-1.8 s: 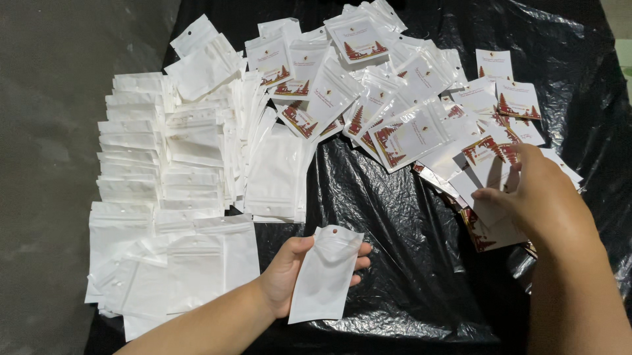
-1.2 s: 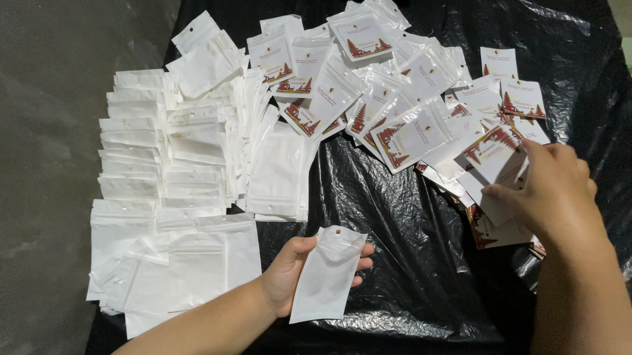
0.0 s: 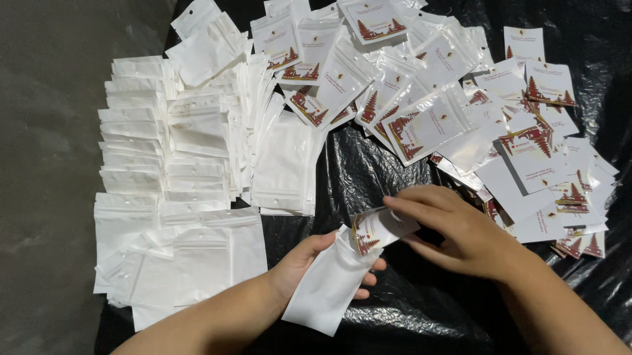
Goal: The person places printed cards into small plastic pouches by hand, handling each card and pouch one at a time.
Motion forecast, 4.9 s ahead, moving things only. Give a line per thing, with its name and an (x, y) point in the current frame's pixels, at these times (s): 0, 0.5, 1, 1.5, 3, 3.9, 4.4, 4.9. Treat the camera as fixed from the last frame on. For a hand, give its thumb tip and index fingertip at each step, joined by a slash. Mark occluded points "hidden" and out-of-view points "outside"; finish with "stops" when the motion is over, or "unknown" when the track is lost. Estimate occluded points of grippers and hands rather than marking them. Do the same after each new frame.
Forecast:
white plastic zip pouch: (331, 282) (329, 285) (332, 289) (332, 290) (333, 276) (339, 265) stops
white card with red tree print: (384, 229) (390, 244) (383, 251) (382, 255) (364, 231) (362, 216) (362, 219) (349, 243)
left hand: (335, 234)/(376, 248) (341, 239)/(380, 255) (344, 248)/(368, 249) (346, 253)/(368, 253) (332, 230)/(380, 243) (323, 215)/(378, 239) stops
right hand: (408, 237)/(386, 200) (418, 249)/(385, 223) (410, 249)/(383, 231) (413, 247)/(383, 240) (399, 240)/(389, 186) (374, 248)/(382, 184) (379, 249)/(382, 191) (377, 247)/(368, 210)

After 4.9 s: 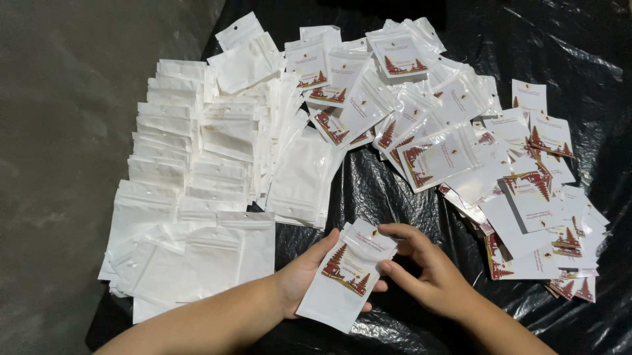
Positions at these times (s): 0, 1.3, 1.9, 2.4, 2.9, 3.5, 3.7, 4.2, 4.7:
white plastic zip pouch: (345, 277) (345, 282) (347, 287) (346, 287) (377, 281) (369, 288) (373, 289) (370, 291) (372, 295)
white card with red tree print: (358, 259) (349, 278) (349, 288) (343, 296) (379, 291) (370, 296) (375, 300) (372, 301) (372, 305)
left hand: (336, 230)/(384, 255) (340, 236)/(383, 262) (343, 242)/(381, 268) (347, 245)/(383, 275) (328, 237)/(370, 250) (358, 275)/(363, 282) (359, 275)/(376, 269) (367, 277)/(355, 291) (363, 274)/(349, 293)
right hand: (385, 265)/(379, 230) (380, 272)/(369, 250) (380, 270)/(371, 262) (380, 273)/(364, 272) (391, 251)/(386, 232) (392, 261)/(388, 253) (391, 259)/(385, 251) (373, 275)/(369, 267) (372, 272)/(368, 275)

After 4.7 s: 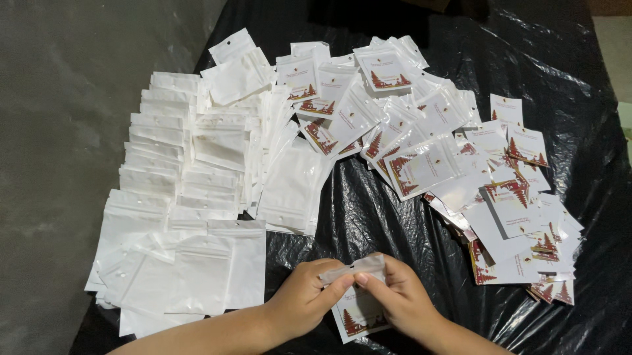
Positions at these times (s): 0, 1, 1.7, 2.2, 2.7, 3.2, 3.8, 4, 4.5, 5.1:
white plastic zip pouch: (359, 299) (361, 297) (354, 228) (389, 151) stops
white card with red tree print: (360, 309) (363, 306) (363, 235) (395, 156) stops
white plastic zip pouch: (243, 258) (243, 258) (243, 258) (243, 258) (243, 258) (248, 262) (375, 304) (347, 301) (350, 301) (341, 324)
left hand: (350, 277)/(337, 295) (342, 274)/(341, 292) (338, 266)/(333, 232) (342, 279)/(344, 263) (351, 300)/(361, 276) (242, 239)/(255, 195) (322, 282)/(330, 267) (323, 268)/(334, 239) (334, 271)/(329, 228) (344, 279)/(321, 266)
right hand: (359, 276)/(356, 278) (380, 261)/(361, 270) (403, 247)/(400, 226) (395, 224)/(390, 204) (380, 217)/(391, 181) (384, 222)/(390, 190) (386, 265)/(372, 231) (364, 273)/(365, 252) (358, 273)/(353, 246) (344, 295)/(353, 283)

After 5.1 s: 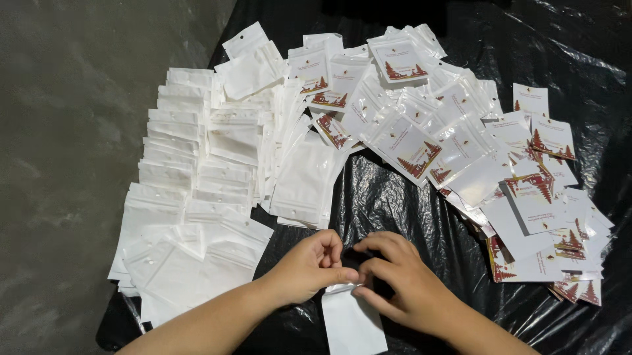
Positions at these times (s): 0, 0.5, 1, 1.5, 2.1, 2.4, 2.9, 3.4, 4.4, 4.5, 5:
white plastic zip pouch: (353, 320) (358, 318) (353, 313) (338, 307) (340, 305) (333, 298) (320, 286) (318, 283) (320, 280) (319, 280) (320, 273)
white card with red tree print: (535, 204) (535, 204) (535, 204) (535, 204) (535, 204) (535, 204) (526, 201) (519, 215) (390, 229) (388, 231) (389, 235)
left hand: (356, 275)/(333, 262) (355, 272)/(344, 265) (360, 309)/(364, 275) (345, 297)/(367, 276) (353, 278)/(364, 261) (350, 272)/(361, 262) (320, 251)/(345, 242) (316, 240)/(345, 238) (334, 236)/(349, 243) (333, 237)/(352, 243) (327, 228)/(369, 249)
right hand: (355, 292)/(365, 281) (355, 285)/(356, 275) (367, 290)/(375, 291) (369, 288)/(364, 292) (367, 301)/(344, 286) (372, 296)/(348, 274) (495, 219)/(528, 184) (516, 227)/(535, 202) (402, 255)/(404, 206) (399, 257)/(402, 206) (403, 245)/(399, 208)

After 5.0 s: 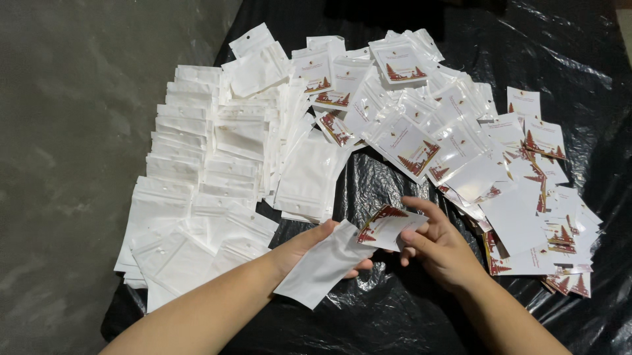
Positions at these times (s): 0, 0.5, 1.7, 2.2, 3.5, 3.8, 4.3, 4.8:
white plastic zip pouch: (324, 265) (324, 270) (324, 268) (322, 274) (322, 279) (321, 282) (320, 286) (314, 285)
white card with red tree print: (391, 229) (390, 241) (391, 244) (380, 253) (377, 256) (375, 257) stops
left hand: (332, 220)/(372, 241) (340, 234)/(355, 244) (345, 237)/(361, 238) (348, 238)/(366, 250) (348, 240)/(362, 246) (347, 241)/(374, 255) (345, 247)/(367, 254) (341, 243)/(364, 249)
right hand: (405, 237)/(401, 202) (401, 239)/(392, 228) (404, 237)/(396, 231) (396, 243)/(387, 242) (394, 244)/(387, 244) (395, 245)/(390, 238) (393, 245)/(393, 238) (386, 261)/(387, 234)

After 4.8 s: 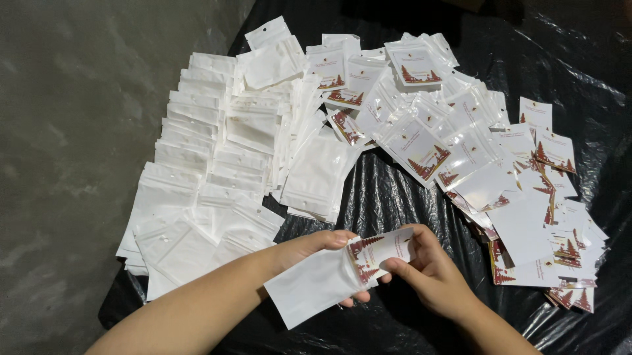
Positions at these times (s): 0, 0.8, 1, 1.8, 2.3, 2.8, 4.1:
white plastic zip pouch: (319, 284) (320, 284) (320, 285) (349, 272) (344, 271) (347, 270) (352, 275)
white card with red tree print: (380, 255) (381, 257) (377, 260) (385, 229) (382, 228) (381, 229) (383, 239)
left hand: (348, 242)/(370, 250) (351, 248)/(364, 247) (355, 248)/(366, 251) (352, 231)/(364, 232) (346, 224)/(354, 222) (347, 227)/(354, 222) (349, 234)/(353, 237)
right hand: (391, 263)/(394, 236) (384, 263)/(377, 242) (383, 265)/(375, 229) (399, 251)/(413, 204) (392, 274)/(412, 203) (395, 266)/(410, 205) (396, 273)/(404, 220)

